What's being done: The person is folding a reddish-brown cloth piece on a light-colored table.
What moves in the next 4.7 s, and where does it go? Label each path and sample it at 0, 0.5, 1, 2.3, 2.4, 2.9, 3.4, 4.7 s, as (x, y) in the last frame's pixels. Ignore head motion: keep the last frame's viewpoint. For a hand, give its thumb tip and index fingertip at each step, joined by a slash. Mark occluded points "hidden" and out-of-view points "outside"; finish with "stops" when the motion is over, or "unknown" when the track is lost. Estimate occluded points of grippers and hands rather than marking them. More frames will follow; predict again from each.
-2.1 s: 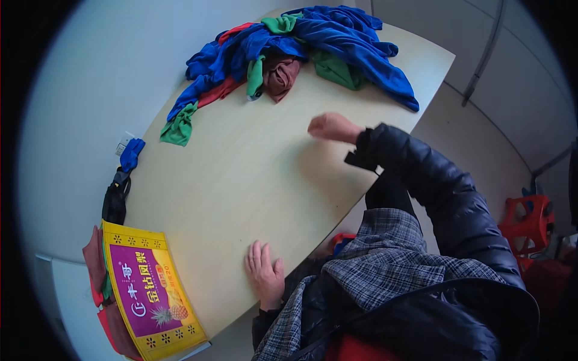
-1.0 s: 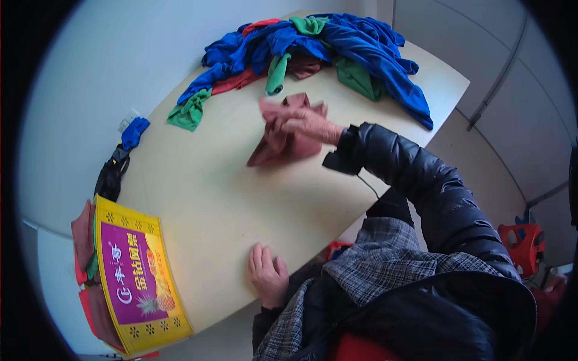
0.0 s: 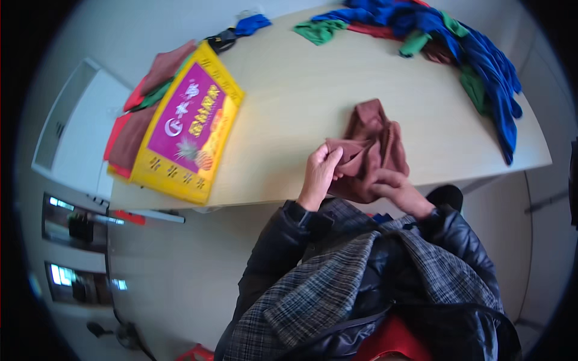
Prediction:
reddish-brown cloth: (369, 151) (361, 106) (368, 136) (367, 54) (352, 30) (360, 142) (380, 148) (379, 141)
left hand: (335, 145)/(339, 148) (215, 58)/(222, 56) (217, 148)/(223, 145) (204, 42)/(211, 39) (194, 47)/(203, 44) (246, 172)/(248, 172) (240, 179)/(241, 180) (369, 147)/(368, 142)
right hand: (374, 185)/(369, 185) (488, 65)/(476, 58) (474, 135)/(466, 134) (503, 44)/(496, 45) (509, 48)/(501, 49) (472, 160)/(466, 163) (476, 166)/(474, 166) (379, 154)/(367, 141)

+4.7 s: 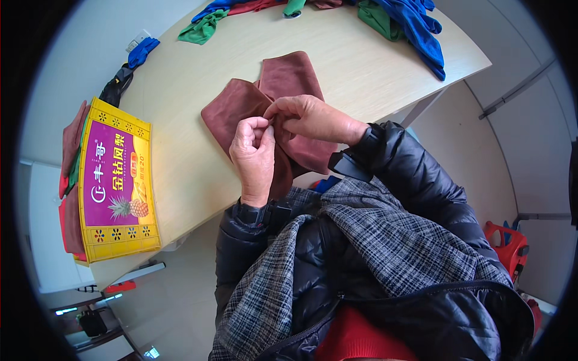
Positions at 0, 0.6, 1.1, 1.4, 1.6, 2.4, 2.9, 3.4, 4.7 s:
reddish-brown cloth: (269, 117) (272, 104) (276, 102) (285, 90) (264, 81) (255, 82) (278, 50) (278, 102) (273, 116)
left hand: (271, 126)/(267, 122) (274, 139)/(272, 136) (278, 196)/(271, 189) (215, 202)/(207, 199) (146, 193)/(130, 195) (110, 193)/(96, 181) (145, 62)/(142, 59) (201, 140)/(200, 131) (246, 196)/(244, 194)
right hand: (283, 128)/(266, 121) (278, 126)/(269, 121) (284, 34)/(275, 32) (309, 4)/(300, 3) outside outside outside (285, 164)/(280, 160) (350, 116)/(349, 111)

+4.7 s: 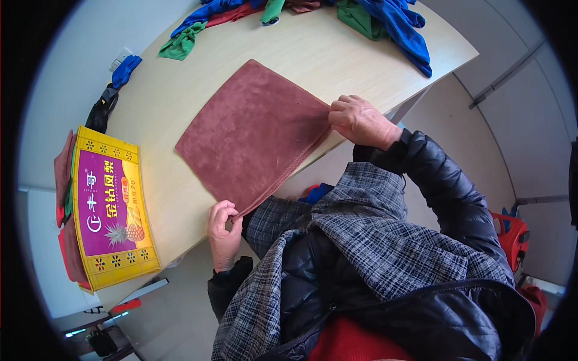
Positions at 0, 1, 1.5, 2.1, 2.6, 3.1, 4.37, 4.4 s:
left hand: (236, 216)/(234, 214) (227, 157)/(224, 138) (223, 120)/(217, 100) (262, 86)/(249, 72) (245, 94)/(234, 79) (222, 116)/(212, 102) (241, 166)/(223, 146) (245, 168)/(227, 148)
right hand: (333, 125)/(332, 120) (288, 143)/(284, 121) (298, 146)/(295, 123) (311, 143)/(303, 122) (308, 142)/(300, 120) (308, 143)/(301, 121) (309, 138)/(303, 119) (310, 138)/(303, 119)

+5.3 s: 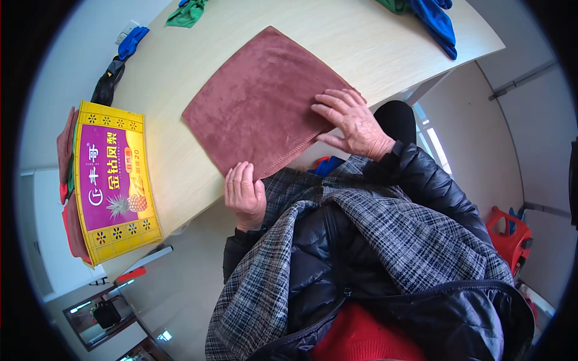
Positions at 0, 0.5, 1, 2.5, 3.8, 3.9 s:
reddish-brown cloth: (268, 104) (264, 106) (257, 101) stops
left hand: (253, 176)/(250, 162) (247, 181)/(244, 175) (222, 144)/(212, 126) (284, 109)/(282, 108) (181, 212)/(174, 209) (201, 185)/(190, 174)
right hand: (323, 130)/(318, 105) (341, 119)/(328, 109) (333, 134)/(328, 119) (322, 114)/(318, 92) (326, 113)/(319, 91) unknown

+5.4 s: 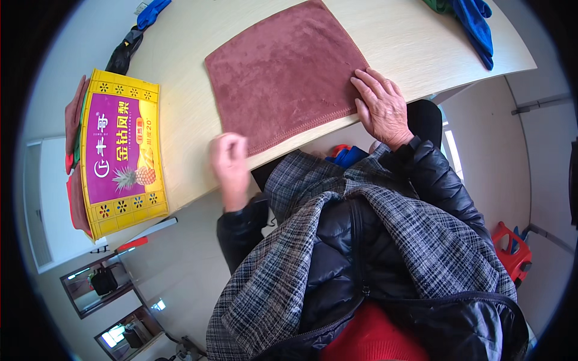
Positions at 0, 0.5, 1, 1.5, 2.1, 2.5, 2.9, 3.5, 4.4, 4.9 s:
left hand: (244, 142)/(240, 144) (279, 134)/(272, 125) (199, 166)/(196, 166) (253, 116)/(245, 108) (242, 80)/(240, 80) (196, 161)/(199, 163) (225, 108)/(223, 106) (233, 83)/(232, 84) (195, 134)/(198, 140) (205, 174)/(196, 162)

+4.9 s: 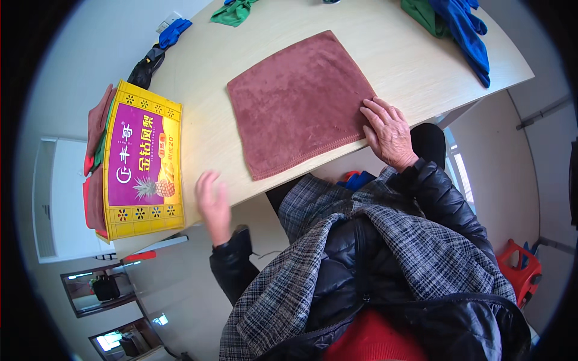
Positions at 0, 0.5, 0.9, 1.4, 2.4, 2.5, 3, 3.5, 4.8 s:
left hand: (224, 188)/(216, 177) (277, 187)/(270, 177) (243, 156)/(237, 155) (238, 108)/(235, 110) (250, 143)/(233, 133) (252, 145)/(235, 133) (339, 144)/(333, 107) (305, 149)/(292, 123) (265, 134)/(264, 134)
right hand: (366, 129)/(363, 107) (379, 137)/(369, 117) (368, 79)/(356, 72) (327, 50)/(325, 46) (365, 69)/(359, 55) (363, 69)/(358, 55) (332, 92)/(328, 70) (338, 113)/(329, 89) (338, 101)/(336, 80)

